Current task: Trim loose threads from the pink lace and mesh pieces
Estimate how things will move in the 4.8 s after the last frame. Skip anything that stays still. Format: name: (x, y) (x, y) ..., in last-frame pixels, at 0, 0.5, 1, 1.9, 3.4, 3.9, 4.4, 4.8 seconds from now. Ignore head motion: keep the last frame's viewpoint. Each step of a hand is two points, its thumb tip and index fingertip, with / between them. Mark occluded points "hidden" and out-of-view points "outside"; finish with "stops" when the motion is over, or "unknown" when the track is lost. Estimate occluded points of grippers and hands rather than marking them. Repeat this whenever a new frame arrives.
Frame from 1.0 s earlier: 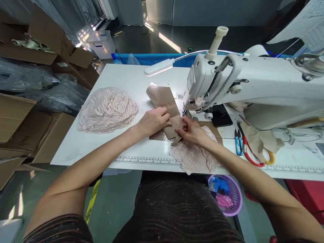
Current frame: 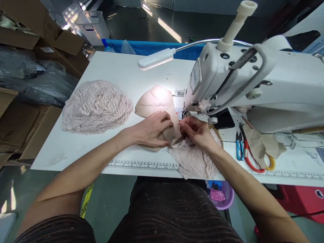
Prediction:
beige mesh cup piece: (157, 111) (159, 107) (156, 102) (160, 103) (166, 89) (169, 86) (169, 94) (173, 80)
pink lace piece: (192, 158) (192, 158) (192, 158) (192, 158) (192, 158) (192, 158) (192, 158) (197, 150)
left hand: (170, 145)/(174, 131) (165, 135)/(175, 122) (172, 131)/(172, 118) (183, 118)/(180, 116) (176, 108)/(180, 107) (178, 118)/(177, 114) (179, 112)/(175, 114) (186, 138)/(180, 138)
right hand: (178, 124)/(180, 126) (181, 129)/(186, 135) outside (181, 146)/(172, 138) (184, 133)/(179, 126) (207, 119)/(201, 122) (239, 104)/(226, 105) (222, 116)/(216, 122)

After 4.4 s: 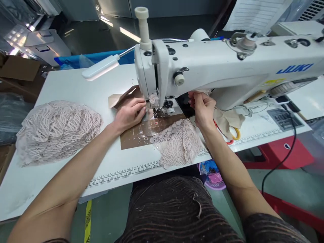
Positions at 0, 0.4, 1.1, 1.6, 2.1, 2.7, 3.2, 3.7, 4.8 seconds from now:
beige mesh cup piece: (127, 99) (126, 85) stops
pink lace piece: (174, 142) (171, 143) (145, 149) (102, 139) stops
pink lace piece: (182, 146) (182, 146) (179, 148) (178, 150) (160, 160) (142, 154) (138, 147) (141, 146) (140, 148)
left hand: (148, 113)/(146, 116) (158, 135)/(156, 137) (149, 130)/(145, 131) (144, 143)/(147, 132) (160, 149)/(161, 143) (142, 136)/(141, 138) (145, 121)/(144, 121) (151, 137)/(152, 136) (151, 133)/(149, 126)
right hand: (195, 92)/(186, 95) (185, 106)/(182, 112) (192, 127)/(193, 129) (184, 126)/(183, 126) (157, 148)/(148, 131) (148, 152)/(149, 147) (160, 139)/(165, 143) (155, 129)/(153, 129) (155, 131)/(156, 132)

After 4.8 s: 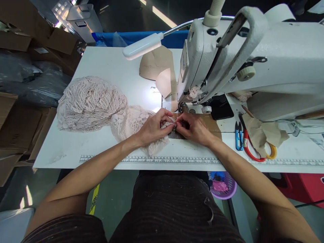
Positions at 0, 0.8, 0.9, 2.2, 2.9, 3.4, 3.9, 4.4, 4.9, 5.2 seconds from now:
left hand: (173, 127)/(173, 119) (176, 127)/(172, 118) (176, 127)/(173, 118) (177, 132)/(178, 120) (176, 132)/(174, 124) (177, 134)/(176, 128) (166, 137)/(166, 141) (178, 129)/(173, 132) (176, 130)/(174, 126) (178, 127)/(172, 129)
right hand: (177, 126)/(178, 127) (176, 128)/(175, 127) (176, 127)/(176, 127) (178, 125)/(179, 126) (179, 123)/(179, 121) (177, 128)/(180, 129) (188, 134)/(188, 137) (174, 137)/(169, 123) (174, 129)/(175, 125) (174, 129)/(175, 129)

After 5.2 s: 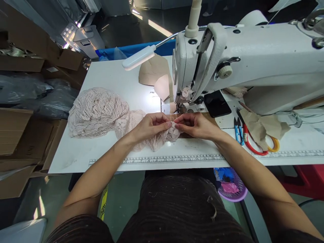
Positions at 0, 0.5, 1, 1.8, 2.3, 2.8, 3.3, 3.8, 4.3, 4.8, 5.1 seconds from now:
pink lace piece: (165, 136) (168, 136) (170, 134) (175, 136) (174, 137) (175, 135) (169, 138) stops
left hand: (176, 126)/(171, 129) (176, 133)/(175, 125) (178, 131)/(173, 139) (173, 139)/(170, 134) (167, 134)/(169, 136) (173, 127)/(167, 128) (171, 133)/(166, 121) (168, 132)/(163, 122) (166, 131)/(163, 122) (169, 134)/(167, 124) (173, 137)/(172, 133)
right hand: (173, 128)/(174, 128) (174, 128)/(178, 131) (175, 119)/(179, 122) (193, 115)/(194, 120) (187, 121)/(190, 125) (195, 125)/(194, 130) (170, 137)/(171, 135) (167, 132)/(166, 132) (172, 129)/(173, 130) (172, 125)/(175, 133) (168, 131)/(174, 138)

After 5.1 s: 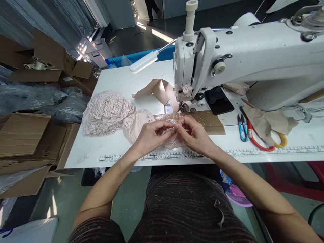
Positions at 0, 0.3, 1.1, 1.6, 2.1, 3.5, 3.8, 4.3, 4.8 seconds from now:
beige mesh cup piece: (159, 90) (159, 90) (159, 90) (157, 84) (163, 76) (159, 81) stops
pink lace piece: (172, 135) (173, 135) (175, 135) (172, 144) (168, 130) (162, 119) (163, 119) (164, 119) (165, 125)
left hand: (176, 132)/(176, 129) (173, 130)/(173, 131) (189, 141)/(187, 140) (173, 102)/(168, 103) (174, 93)/(170, 96) (176, 132)/(178, 133) (177, 136)/(179, 137) (177, 136)/(177, 137) (175, 126)/(176, 124)
right hand: (171, 126)/(178, 133) (176, 122)/(179, 132) (196, 121)/(191, 140) (177, 134)/(181, 136) (198, 126)/(193, 124) (185, 123)/(176, 119) (187, 124)/(178, 124) (190, 122)/(180, 119) (188, 128)/(178, 128)

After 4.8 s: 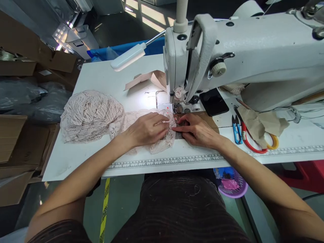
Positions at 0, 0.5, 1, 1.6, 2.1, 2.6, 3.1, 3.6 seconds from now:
left hand: (168, 131)/(169, 129) (171, 128)/(175, 122) (172, 130)/(175, 121) (168, 130)/(173, 122) (169, 131)/(173, 122) (172, 127)/(173, 118) (169, 126)/(174, 116) (169, 125)/(173, 116)
right hand: (182, 132)/(171, 133) (182, 132)/(171, 133) (180, 132)/(171, 132) (180, 133)/(171, 132) (181, 131)/(171, 132) (180, 129)/(171, 127) (180, 127)/(171, 125) (185, 123)/(175, 119)

